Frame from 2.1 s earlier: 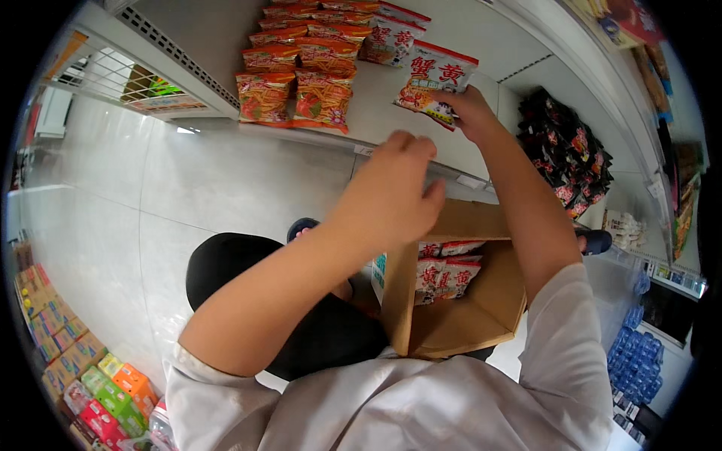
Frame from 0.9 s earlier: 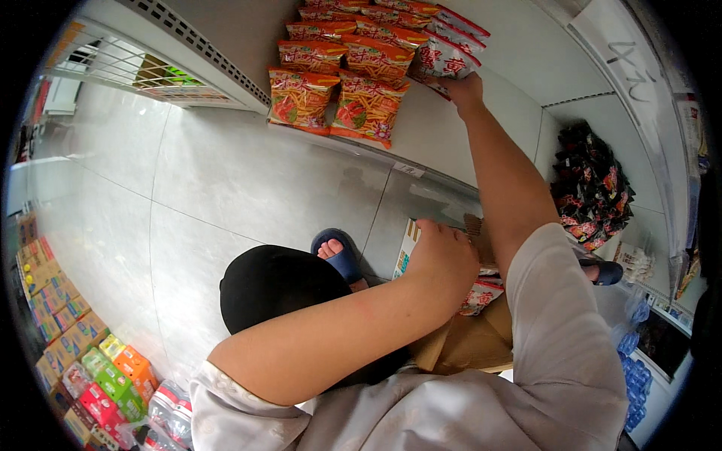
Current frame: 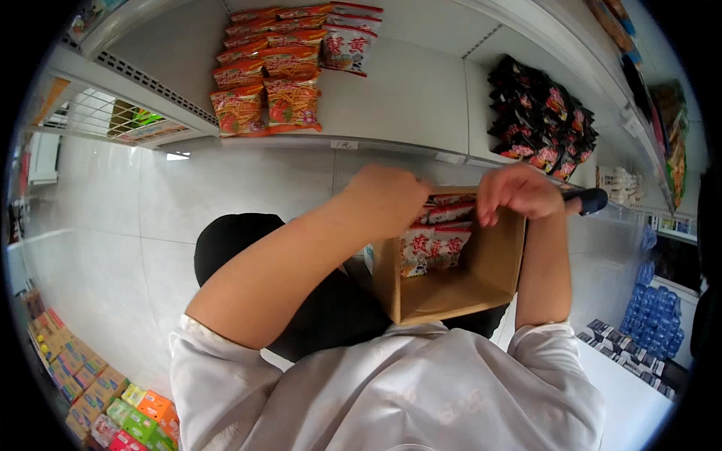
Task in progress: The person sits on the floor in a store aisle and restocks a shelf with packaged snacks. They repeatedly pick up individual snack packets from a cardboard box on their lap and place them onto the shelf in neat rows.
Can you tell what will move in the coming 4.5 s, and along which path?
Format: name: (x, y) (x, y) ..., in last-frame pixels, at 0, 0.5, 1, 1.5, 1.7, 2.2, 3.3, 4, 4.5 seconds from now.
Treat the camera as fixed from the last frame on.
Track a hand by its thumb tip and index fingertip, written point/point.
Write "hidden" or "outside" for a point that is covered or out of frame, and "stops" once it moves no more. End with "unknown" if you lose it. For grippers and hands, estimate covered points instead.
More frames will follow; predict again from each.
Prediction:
open cardboard box: (446, 255) (446, 273) (446, 267) (442, 257) stops
white and red snack packet: (416, 250) (402, 266) (426, 273) (489, 253) (487, 235) (467, 214) (417, 253) (485, 143) (424, 84)
left hand: (415, 208)/(413, 193) (388, 238)/(392, 225) (396, 221)/(400, 209) (477, 177)/(472, 183) (487, 226)/(477, 207) (459, 179)/(458, 181) (445, 218)/(431, 214) (442, 140)/(424, 137) (382, 127)/(362, 108)
right hand: (516, 202)/(496, 206) (422, 247)/(419, 238) (443, 259)/(447, 257) (525, 227)/(525, 226) (517, 211)/(516, 211) (461, 226)/(459, 203) (430, 265)/(434, 226) (483, 166)/(486, 140) (429, 104)/(426, 94)

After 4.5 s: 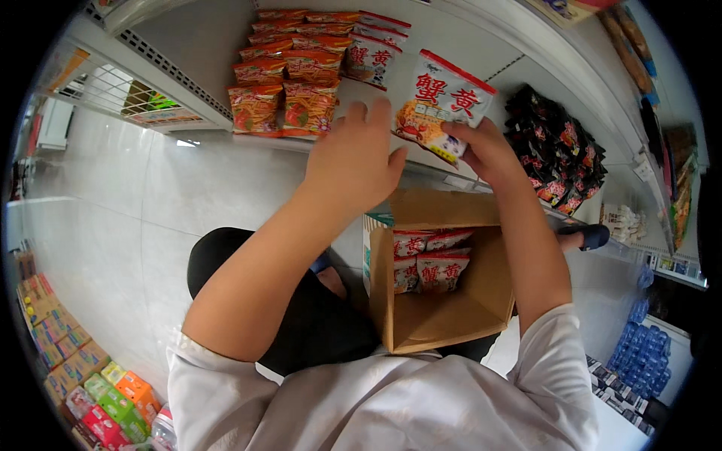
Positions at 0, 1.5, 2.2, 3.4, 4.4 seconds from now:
open cardboard box: (442, 274) (439, 271) (444, 292) (439, 285) (439, 285)
white and red snack packet: (443, 107) (369, 70) stops
white and red snack packet: (405, 275) (405, 275) (393, 286) (465, 265) (439, 230)
left hand: (397, 147)/(380, 124) (409, 197)/(396, 187) (405, 257)/(389, 242) (463, 275)/(461, 249) (447, 216)/(445, 200)
right hand: (446, 127)/(444, 116) (408, 100)/(406, 97) (402, 270)/(394, 261) (495, 240)/(496, 238) (455, 231)/(449, 220)

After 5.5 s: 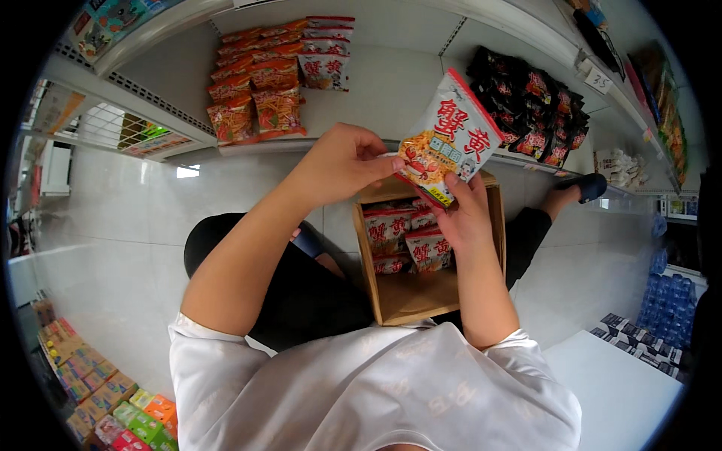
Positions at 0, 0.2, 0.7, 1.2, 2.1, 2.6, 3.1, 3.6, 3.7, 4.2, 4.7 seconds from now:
white and red snack packet: (449, 138) (438, 114) (362, 74) (333, 79) (323, 76) stops
white and red snack packet: (430, 250) (430, 250) (430, 250) (430, 250) (430, 250) (430, 250) (423, 252) (423, 243) (429, 240) (413, 199) (409, 163)
left hand: (400, 162)/(385, 167) (384, 141)/(379, 147) (376, 148)/(371, 145) (371, 168)/(364, 164) (378, 141)/(366, 136) (371, 206)/(375, 193) (365, 222)/(374, 205) (372, 196)/(376, 180) (392, 195)/(392, 174) (420, 173)/(418, 170) (399, 137)/(402, 129)
right hand: (448, 174)/(449, 151) (450, 151)/(448, 129) (366, 88)/(367, 79) (342, 96)/(349, 84) (357, 95)/(364, 92) (424, 229)/(424, 227) (433, 239)/(428, 233) (436, 236)/(438, 232) (448, 231)/(448, 227) (484, 160)/(469, 157) (415, 191)/(416, 164)

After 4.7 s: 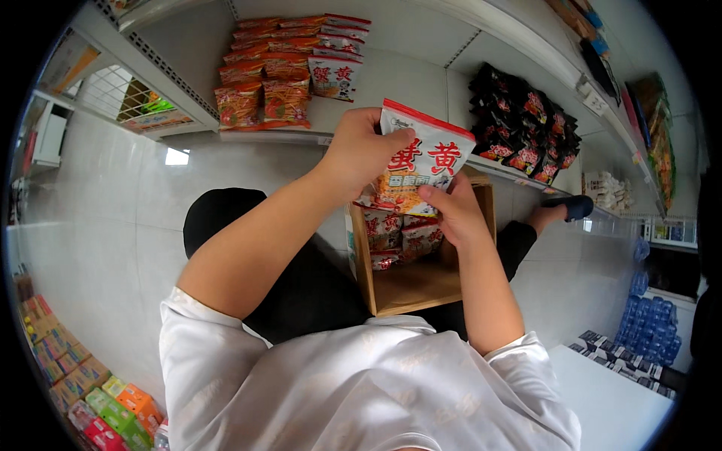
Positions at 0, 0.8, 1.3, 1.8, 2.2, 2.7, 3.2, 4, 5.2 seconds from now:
open cardboard box: (422, 246) (407, 245) (406, 249) (420, 250) (425, 250) (421, 256) (420, 255) (413, 247) (413, 247)
white and red snack packet: (417, 160) (344, 90) (346, 93) (332, 85) stops
white and red snack packet: (382, 229) (382, 229) (382, 229) (382, 229) (382, 229) (376, 238) (378, 234) (437, 230) (326, 71)
left hand: (411, 135)/(414, 128) (367, 220)/(373, 187) (372, 226)/(377, 187) (368, 217)/(376, 197) (362, 213)/(369, 196) (362, 216)/(360, 202) (367, 214)/(364, 200) (440, 230)/(433, 215) (320, 64)/(314, 57)
right hand: (420, 188)/(422, 163) (344, 105)/(353, 96) (348, 114)/(355, 114) (353, 96)/(359, 104) (402, 229)/(401, 227) (391, 235)/(385, 220) (403, 228)/(398, 222) (468, 201)/(452, 200) (326, 85)/(322, 64)

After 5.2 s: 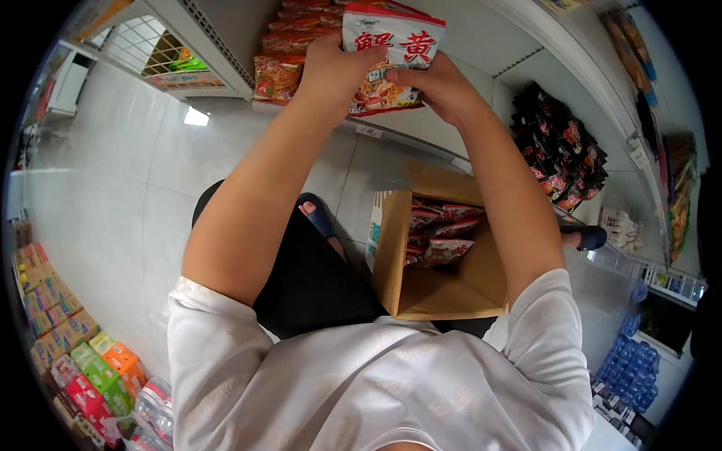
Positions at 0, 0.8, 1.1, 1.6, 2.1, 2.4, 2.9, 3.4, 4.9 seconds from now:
open cardboard box: (442, 248) (442, 248) (442, 248) (441, 250) (445, 266) (439, 259) stops
white and red snack packet: (389, 62) (385, 100) (377, 99) stops
white and red snack packet: (423, 216) (423, 216) (423, 216) (423, 216) (407, 223) (398, 219) (400, 219) (402, 222) (477, 207)
left hand: (387, 53)/(378, 44) (374, 192)/(371, 173) (379, 185)/(380, 172) (405, 193)/(397, 180) (405, 218)/(405, 203) (396, 206)/(396, 192) (399, 209)/(397, 194) (402, 214)/(395, 198) (483, 207)/(480, 195)
right hand: (388, 77)/(383, 52) (388, 110)/(401, 105) (383, 112)/(389, 116) (453, 107)/(455, 115) (422, 234)/(422, 221) (420, 228)/(417, 216) (418, 225)/(412, 210) (422, 228)/(413, 212) (519, 221)/(494, 190)

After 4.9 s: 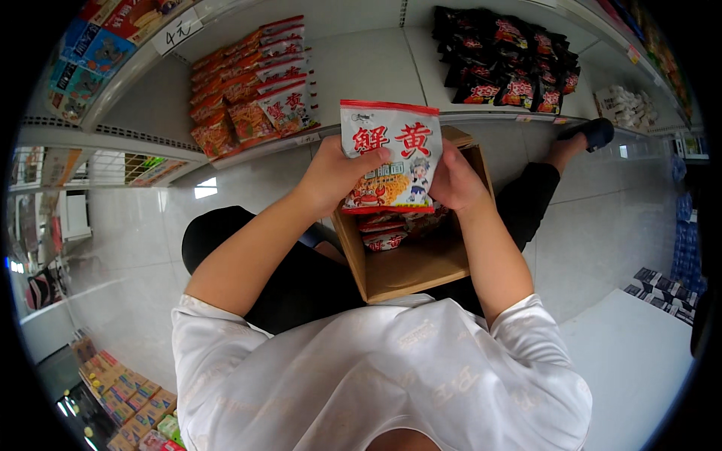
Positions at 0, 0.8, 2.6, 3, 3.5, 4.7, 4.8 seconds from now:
open cardboard box: (412, 225) (412, 225) (407, 203) (398, 214) (405, 206) (428, 228) (428, 227)
white and red snack packet: (389, 158) (381, 146) (323, 30) stops
left hand: (389, 155)/(392, 144) (344, 118)/(352, 117) (322, 183)/(326, 177) (327, 183)/(331, 177) (325, 177)/(326, 170) (358, 198)/(362, 180) (357, 198)/(361, 180)
right hand: (446, 148)/(410, 132) (398, 156)/(396, 139) (346, 19)/(347, 19) (360, 28)/(345, 18) (366, 188)/(373, 198) (387, 238)/(387, 228) (389, 235)/(387, 226)

